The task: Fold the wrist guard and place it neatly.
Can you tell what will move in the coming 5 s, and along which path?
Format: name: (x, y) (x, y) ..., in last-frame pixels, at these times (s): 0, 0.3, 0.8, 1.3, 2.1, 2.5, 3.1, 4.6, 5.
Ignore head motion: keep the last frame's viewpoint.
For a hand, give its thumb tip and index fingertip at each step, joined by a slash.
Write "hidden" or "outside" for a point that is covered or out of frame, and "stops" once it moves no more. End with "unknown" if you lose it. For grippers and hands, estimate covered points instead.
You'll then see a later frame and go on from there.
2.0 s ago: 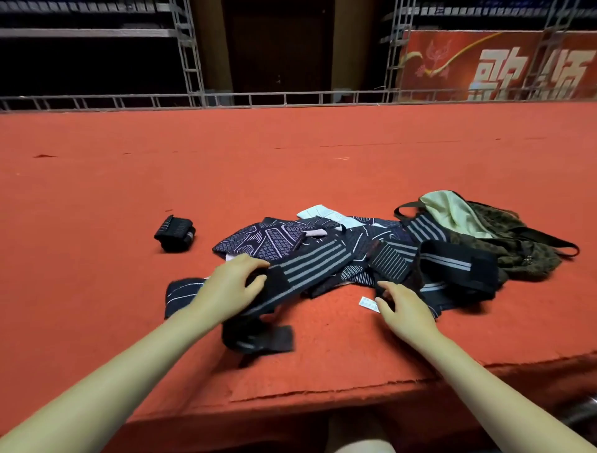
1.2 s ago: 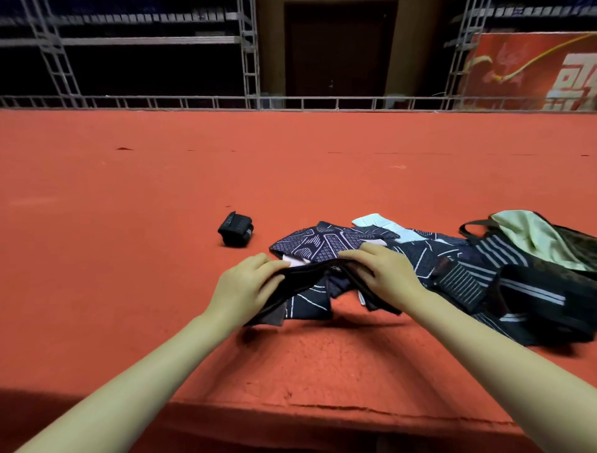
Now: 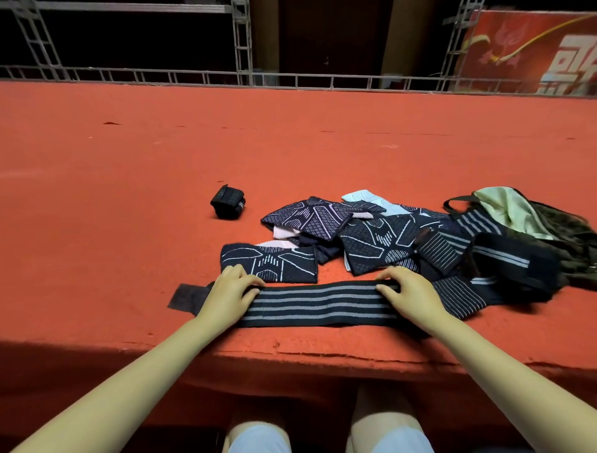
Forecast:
black wrist wrap with grey stripes: (312, 306) (311, 308) (301, 309) (278, 307) (277, 308) (291, 306) (283, 305) (283, 306) (303, 305)
left hand: (255, 291)/(260, 285) (296, 293)/(301, 286) (363, 313)/(364, 302) (355, 304)/(362, 291) (347, 303)/(357, 297) (366, 319)/(367, 306) (347, 283)/(350, 273) (345, 305)/(346, 285) (365, 308)/(369, 292)
right hand: (378, 287)/(377, 281) (404, 286)/(415, 291) (411, 299)/(415, 278) (376, 309)/(365, 299) (372, 303)/(375, 280) (387, 294)/(393, 276) (368, 307)/(359, 290) (363, 304)/(366, 275) (380, 294)/(385, 277)

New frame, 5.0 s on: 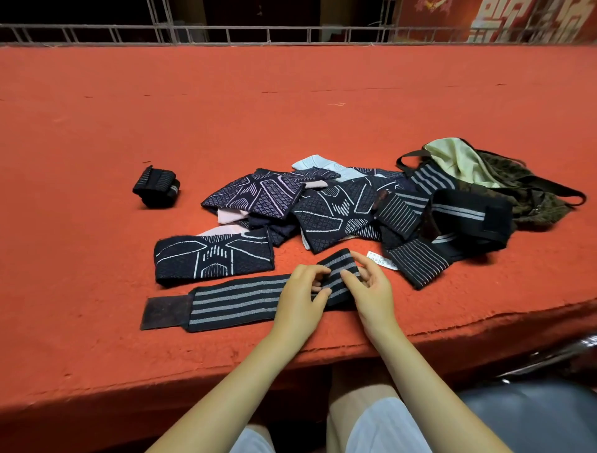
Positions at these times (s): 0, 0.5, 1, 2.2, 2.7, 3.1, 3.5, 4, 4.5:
black wrist wrap with grey stripes: (259, 299) (238, 302) (228, 305) (280, 293) (276, 289) (281, 290) (266, 292) (242, 293) (244, 293)
left hand: (329, 289)/(331, 271) (302, 267)/(296, 252) (280, 284)/(276, 258) (272, 269)/(271, 253) (267, 285)/(257, 265) (271, 291)/(270, 275) (246, 275)/(265, 281) (210, 289)/(205, 274) (224, 282)/(224, 268)
right hand: (343, 272)/(346, 253) (321, 292)/(304, 281) (303, 282)/(302, 265) (298, 291)/(286, 273) (275, 291)/(282, 257) (287, 285)/(299, 251) (274, 288)/(269, 261) (246, 300)/(245, 276) (246, 304)/(245, 277)

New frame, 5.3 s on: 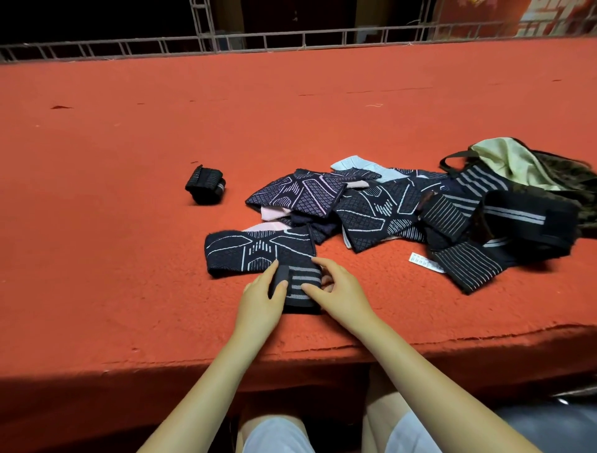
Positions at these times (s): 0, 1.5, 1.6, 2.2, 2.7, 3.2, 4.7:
black wrist wrap with grey stripes: (298, 285) (241, 187) stops
black wrist wrap with grey stripes: (480, 179) (480, 179) (480, 179) (480, 179) (480, 179) (480, 179) (359, 213)
long black wrap with pinstriped ends: (513, 224) (513, 224) (513, 224) (513, 224) (515, 220) (497, 215) (394, 257)
left hand: (283, 281)/(277, 259) (240, 213)/(238, 207) (245, 213)/(247, 204) (387, 246)/(395, 234) (437, 218)/(419, 198) (406, 204)/(408, 195) (324, 252)/(319, 235)
right hand: (303, 285)/(309, 258) (252, 182)/(257, 164) (276, 188)/(274, 173) (458, 224)/(454, 211) (519, 200)/(531, 180) (509, 198)/(499, 194) (372, 196)/(368, 193)

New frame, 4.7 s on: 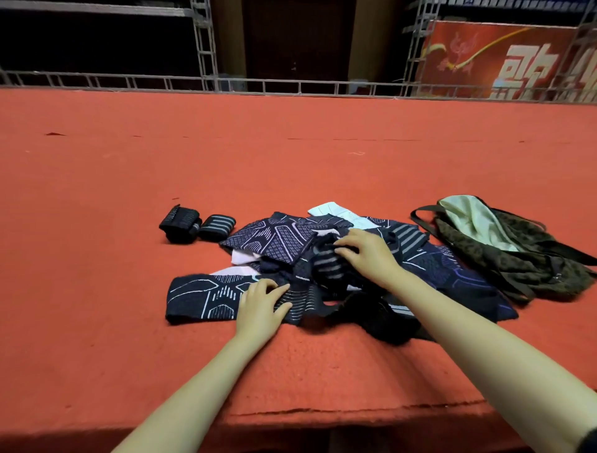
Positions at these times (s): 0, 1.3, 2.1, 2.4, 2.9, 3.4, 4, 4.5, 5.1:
black wrist wrap with grey stripes: (331, 260) (407, 268) (400, 255) (381, 266) (394, 256) (365, 241) (412, 230) (423, 173) (336, 173)
long black wrap with pinstriped ends: (359, 310) (391, 324) stops
black knee sleeve with white pattern: (303, 271) (367, 275) (339, 267) (339, 270) (343, 276) (351, 270) (286, 290) (292, 291) (301, 291)
left hand: (289, 302)/(286, 283) (381, 257)/(387, 245) (325, 239)/(329, 239) (336, 247)/(344, 245) (343, 264)/(340, 257) (322, 248)/(326, 242) (278, 223)/(275, 213) (425, 124)/(429, 114) (332, 157)/(342, 141)
right hand: (337, 249)/(335, 246) (423, 251)/(415, 244) (413, 236)/(407, 232) (385, 246)/(372, 244) (362, 265)/(363, 253) (381, 236)/(373, 232) (424, 182)/(414, 177) (474, 63)/(458, 67) (485, 12)/(475, 1)

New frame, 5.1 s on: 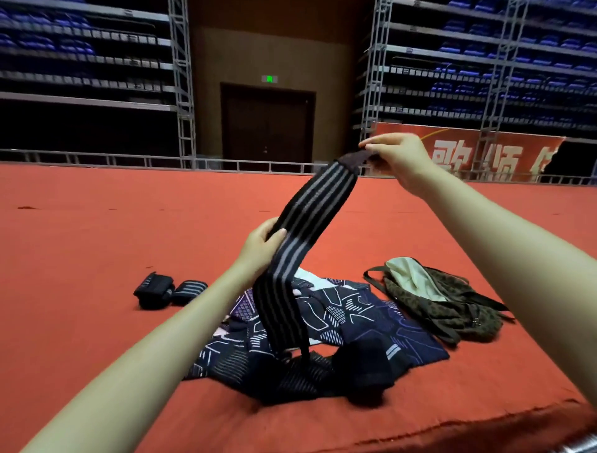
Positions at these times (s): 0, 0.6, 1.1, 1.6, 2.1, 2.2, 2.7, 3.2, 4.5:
black wrist wrap with grey stripes: (294, 241) (251, 378) (286, 404) (279, 398) (274, 403) (270, 404) (286, 403) (297, 399) (302, 400)
left hand: (284, 231)/(290, 220) (268, 360)/(268, 354) (259, 400)/(267, 377) (258, 392)/(267, 364) (223, 391)/(230, 371) (205, 394)/(213, 374) (163, 403)/(167, 384) (191, 403)/(205, 387) (201, 400)/(207, 372)
right hand: (366, 150)/(359, 145) (374, 354)/(368, 355) (404, 367)/(396, 365) (405, 383)/(399, 378) (330, 357)/(325, 349) (284, 369)/(279, 362) (207, 409)/(212, 395) (213, 395)/(214, 381) (224, 402)/(224, 383)

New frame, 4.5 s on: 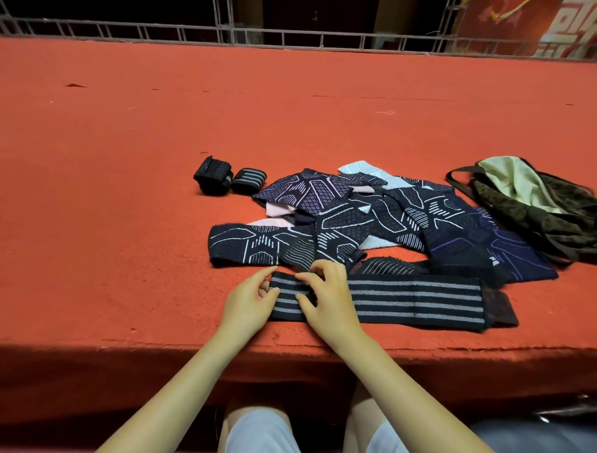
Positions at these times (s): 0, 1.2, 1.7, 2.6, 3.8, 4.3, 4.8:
black wrist wrap with grey stripes: (382, 301) (392, 303) (399, 304) (372, 303) (380, 306) (388, 309) (393, 308)
left hand: (276, 286)/(279, 262) (308, 297)/(312, 267) (323, 298)/(321, 260) (353, 304)/(350, 269) (372, 305)/(372, 279) (383, 309)/(381, 282) (383, 308)/(373, 272)
right hand: (299, 292)/(298, 274) (336, 306)/(341, 274) (353, 296)/(339, 290) (372, 306)/(377, 285) (388, 296)/(391, 286) (408, 307)/(421, 292) (425, 301)/(438, 301)

